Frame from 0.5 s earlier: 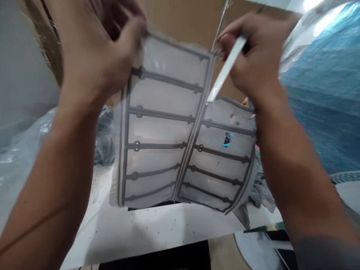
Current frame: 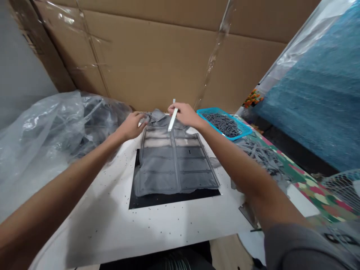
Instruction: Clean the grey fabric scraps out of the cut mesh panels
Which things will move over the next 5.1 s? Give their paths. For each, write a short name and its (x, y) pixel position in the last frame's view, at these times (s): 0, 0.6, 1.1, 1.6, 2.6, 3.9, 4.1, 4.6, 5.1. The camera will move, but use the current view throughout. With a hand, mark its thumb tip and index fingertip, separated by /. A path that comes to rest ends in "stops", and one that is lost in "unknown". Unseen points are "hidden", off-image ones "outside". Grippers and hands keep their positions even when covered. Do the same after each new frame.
long white tweezers: (173, 118) (177, 210) (180, 179) (167, 174) (166, 192) (162, 211) (178, 201) (167, 213) (159, 232)
left hand: (148, 123)/(148, 122) (142, 167)/(146, 156) (141, 173)/(149, 156) (142, 191)/(148, 154) (140, 195)/(147, 157) (144, 179)/(152, 163) stops
right hand: (172, 112)/(170, 115) (169, 191)/(165, 189) (152, 174)/(148, 183) (154, 178)/(151, 180) (149, 194)/(144, 194) (153, 193)/(145, 188) (175, 181)/(166, 174) (142, 199)/(136, 195) (140, 206)/(137, 200)

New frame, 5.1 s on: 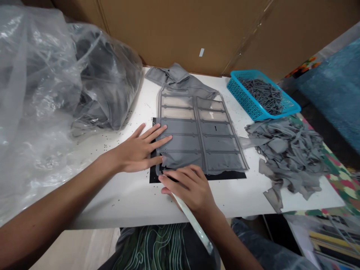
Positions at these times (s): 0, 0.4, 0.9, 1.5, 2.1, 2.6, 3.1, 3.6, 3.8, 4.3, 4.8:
long white tweezers: (188, 214) (187, 194) (263, 179) (315, 158) (192, 179) (194, 179) (183, 209) (217, 174) (270, 163) outside outside
grey fabric scrap: (181, 160) (185, 158) (222, 160) (285, 151) hidden hidden hidden hidden hidden hidden hidden
thin grey strip: hidden hidden hidden hidden hidden hidden (172, 170) (183, 159) (232, 146) (320, 156) (308, 67)
left hand: (165, 157)/(172, 136) (165, 156)/(171, 136) (164, 156)/(171, 137) (165, 155)/(172, 137) (161, 170)/(168, 133) (160, 170)/(168, 134) (159, 169)/(168, 134) (160, 169)/(168, 134) (159, 168)/(167, 133) (157, 166)/(168, 135) (168, 147)/(174, 135)
right hand: (163, 184)/(160, 179) (177, 166)/(168, 157) (249, 159)/(243, 153) (299, 150)/(293, 146) (167, 177)/(162, 176) (171, 175)/(165, 175) (164, 181)/(156, 177) (209, 153)/(198, 144) (261, 149)/(253, 140) (337, 159)/(316, 152) (339, 46)/(319, 52)

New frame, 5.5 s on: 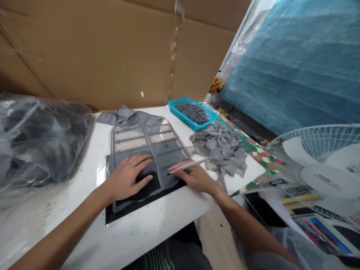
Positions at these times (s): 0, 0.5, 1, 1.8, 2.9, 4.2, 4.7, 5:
long white tweezers: (188, 166) (186, 171) (185, 190) (240, 143) (187, 177) (189, 178) (190, 180) (190, 183)
grey fabric scrap: (173, 177) (173, 177) (172, 173) (210, 150) hidden hidden hidden hidden
left hand: (149, 175)/(151, 161) (163, 185)/(158, 156) (164, 186)/(159, 156) (163, 185)/(159, 156) (163, 186)/(159, 157) (163, 185)/(161, 158) (165, 186)/(160, 158) (165, 187)/(161, 158)
right hand: (176, 166)/(171, 167) (172, 177)/(167, 182) (176, 176)/(167, 172) (229, 142)/(225, 142) (171, 182)/(167, 183) (172, 184)/(167, 184) stops

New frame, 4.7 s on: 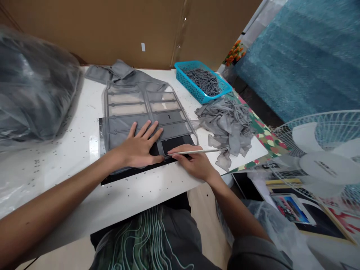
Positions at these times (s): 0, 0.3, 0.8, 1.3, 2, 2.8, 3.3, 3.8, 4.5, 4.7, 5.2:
long white tweezers: (193, 152) (193, 155) (176, 170) (195, 152) (193, 157) (229, 121) (276, 90) (244, 44) (175, 117) (180, 120) (181, 125)
thin grey strip: hidden hidden hidden (172, 157) (173, 158) (193, 134) (247, 102) (220, 63) hidden hidden hidden
left hand: (165, 156)/(161, 128) (165, 157)/(162, 128) (165, 157)/(162, 129) (165, 155)/(162, 130) (166, 155)/(164, 130) (166, 156)/(164, 129) (164, 156)/(163, 131) (165, 155)/(165, 131) (153, 134)/(152, 118) (156, 136)/(152, 118) (158, 137)/(152, 118)
right hand: (173, 154)/(167, 154) (172, 155)/(167, 156) (166, 153)/(160, 153) (174, 154)/(169, 155) (174, 156)/(167, 156) (218, 115)/(213, 113) (265, 91)/(259, 89) (226, 48)/(222, 54) (161, 122)/(160, 129) (166, 126)/(165, 133) (166, 132)/(162, 135)

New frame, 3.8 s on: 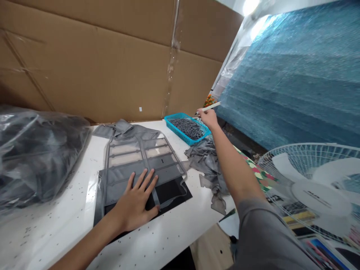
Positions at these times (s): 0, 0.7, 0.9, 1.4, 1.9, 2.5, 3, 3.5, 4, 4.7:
long white tweezers: (209, 107) (166, 163) (171, 166) (172, 170) (188, 161) (231, 154) (232, 147) (174, 173) (173, 185) (175, 175)
grey fabric scrap: hidden (161, 174) (161, 174) (161, 174) (169, 166) (202, 160) (221, 154) hidden hidden hidden
left hand: (159, 202)/(158, 175) (147, 180)/(146, 164) (150, 182)/(147, 163) (152, 182)/(147, 163) stops
right hand: (198, 110)/(196, 112) (154, 170)/(153, 175) (159, 173)/(158, 178) (159, 178)/(155, 181) (182, 158)/(179, 154) (220, 154)/(219, 153) (223, 148)/(223, 148) (158, 180)/(155, 181) stops

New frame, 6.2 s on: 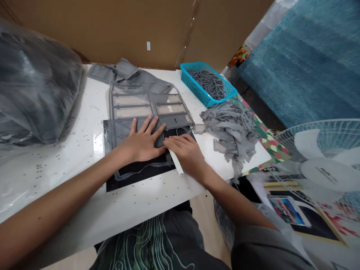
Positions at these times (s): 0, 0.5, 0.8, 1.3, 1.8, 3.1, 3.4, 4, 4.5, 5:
long white tweezers: (175, 159) (214, 104) (253, 63) (238, 53) (186, 102) (134, 162) (145, 142) (138, 165) (142, 153) (137, 125)
thin grey strip: (170, 145) (193, 121) (221, 91) (209, 68) hidden hidden hidden hidden hidden hidden
left hand: (168, 145)/(164, 124) (167, 145)/(164, 123) (165, 145)/(164, 125) (165, 145)/(165, 126) (150, 135)/(151, 116) (117, 155)/(127, 123) (117, 154)/(126, 123) (118, 153)/(126, 124) (118, 154)/(126, 124) (118, 144)/(125, 123)
right hand: (169, 146)/(161, 146) (209, 101)/(204, 100) (244, 70)/(237, 71) (225, 61)/(223, 68) (170, 107)/(166, 113) (123, 148)/(116, 148) (120, 147)/(116, 150) (124, 150)/(115, 151) (136, 139)/(126, 135) (118, 134)/(121, 144)

